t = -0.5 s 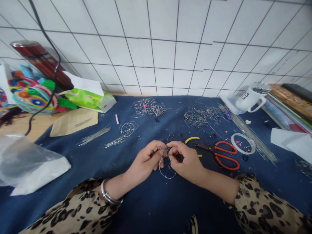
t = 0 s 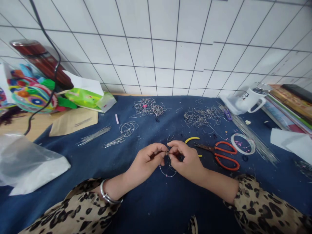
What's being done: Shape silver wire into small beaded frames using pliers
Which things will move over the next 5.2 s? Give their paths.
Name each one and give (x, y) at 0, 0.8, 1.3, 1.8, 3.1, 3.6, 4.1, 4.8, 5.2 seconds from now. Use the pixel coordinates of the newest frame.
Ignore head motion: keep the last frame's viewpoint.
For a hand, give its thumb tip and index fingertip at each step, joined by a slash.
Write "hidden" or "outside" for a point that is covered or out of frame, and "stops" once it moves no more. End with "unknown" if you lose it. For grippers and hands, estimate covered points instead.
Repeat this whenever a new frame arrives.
beaded silver wire frame: (168, 165) (165, 168) (161, 163) (160, 162) (160, 156) stops
yellow-handled pliers: (188, 145) (188, 145) (188, 145) (185, 146) (175, 168) (176, 164) (176, 164) (178, 163) (179, 163)
left hand: (165, 153)/(168, 152) (165, 154)/(165, 154) (162, 149)/(161, 150) (161, 148)/(161, 148) (158, 144)/(157, 144) (159, 145)/(159, 145) (159, 145)/(159, 145) (159, 145)/(162, 143) (159, 147)/(162, 141)
right hand: (172, 155)/(168, 145) (171, 158)/(165, 150) (185, 152)/(183, 142) (189, 150)/(188, 145) (179, 167)/(169, 173) (181, 163)/(169, 169) (180, 163)/(169, 170) (182, 159)/(171, 168) (182, 159)/(172, 170)

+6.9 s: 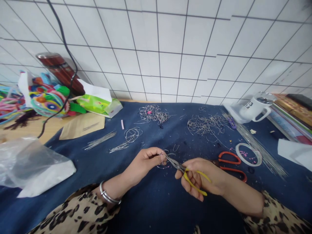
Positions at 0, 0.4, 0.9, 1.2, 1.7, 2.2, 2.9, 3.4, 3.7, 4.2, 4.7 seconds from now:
beaded silver wire frame: (164, 161) (164, 161) (164, 160) (163, 160) (163, 161) (162, 163) (162, 164) (162, 164) (161, 165) (159, 168) (163, 164)
yellow-handled pliers: (186, 172) (187, 175) (186, 173) (185, 171) (186, 170) (186, 166) stops
right hand: (188, 170)/(177, 176) (189, 173)/(179, 179) (187, 172)/(178, 176) (186, 171)/(177, 175) (187, 173)/(188, 178) (186, 172)/(181, 158) stops

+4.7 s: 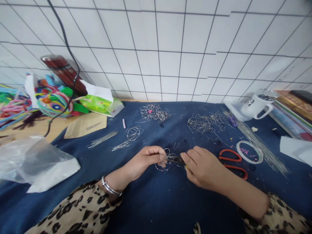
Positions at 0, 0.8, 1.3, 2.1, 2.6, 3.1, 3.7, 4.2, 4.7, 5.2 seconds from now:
beaded silver wire frame: (163, 161) (161, 163) (158, 165) (158, 163) (158, 165) (161, 164) (163, 161) (162, 159) (160, 159) (156, 158)
left hand: (165, 156)/(167, 159) (165, 158)/(166, 160) (165, 157)/(166, 160) (165, 154)/(166, 158) (164, 157)/(166, 158) (165, 158)/(166, 157) (166, 160)/(165, 161) (164, 157)/(166, 158) (163, 157)/(162, 157) (158, 154)/(157, 154)
right hand: (188, 167)/(182, 155) (188, 168)/(181, 157) (188, 167)/(181, 159) (188, 170)/(183, 170) (187, 169)/(179, 164) (189, 168)/(180, 161) (188, 168)/(179, 163) (188, 169)/(180, 162) (189, 167)/(180, 162) (187, 165)/(179, 160)

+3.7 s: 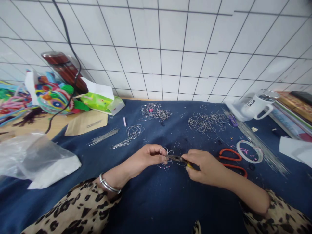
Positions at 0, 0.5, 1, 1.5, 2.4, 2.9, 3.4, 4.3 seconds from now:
beaded silver wire frame: (164, 159) (163, 157) (162, 158) (158, 156) (158, 157) (161, 159) (161, 159) (163, 158)
left hand: (167, 159)/(166, 159) (165, 155)/(167, 156) (164, 155)/(164, 155) (159, 152)/(158, 152) (160, 155)/(157, 154) (162, 155)/(163, 151) (161, 152)/(162, 149) (164, 154)/(164, 150)

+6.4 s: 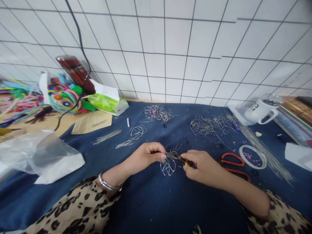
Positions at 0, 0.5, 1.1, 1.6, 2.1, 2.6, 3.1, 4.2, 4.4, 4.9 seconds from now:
yellow-handled pliers: (186, 161) (193, 155) (190, 160) (189, 163) (189, 163) (189, 161) (188, 163) stops
right hand: (187, 166)/(186, 169) (197, 162)/(189, 159) (194, 167)/(186, 167) (192, 170)/(186, 171) (191, 169)/(184, 169) (191, 167)/(184, 169) (189, 168)/(182, 169) (189, 170)/(182, 171) (193, 170)/(186, 172) (194, 171)/(191, 174)

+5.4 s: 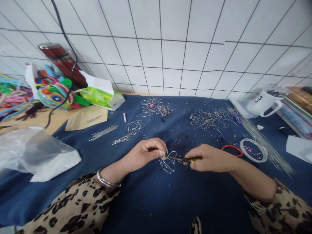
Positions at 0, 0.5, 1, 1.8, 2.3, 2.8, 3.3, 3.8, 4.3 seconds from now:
beaded silver wire frame: (167, 162) (169, 155) (168, 161) (174, 156) stops
yellow-handled pliers: (190, 161) (193, 149) (182, 158) (186, 153) (185, 154) stops
left hand: (165, 152)/(166, 157) (164, 148)/(164, 152) (163, 148)/(165, 150) (167, 155)/(170, 157) (167, 153)/(170, 155) (167, 152)/(168, 155) (168, 152)/(170, 156) stops
right hand: (194, 167)/(189, 169) (185, 151)/(186, 150) (175, 159)/(174, 159) (179, 154)/(179, 155) (178, 155)/(177, 156) (178, 154)/(178, 155) (175, 156)/(176, 153) (175, 157)/(175, 153) (178, 155)/(177, 156)

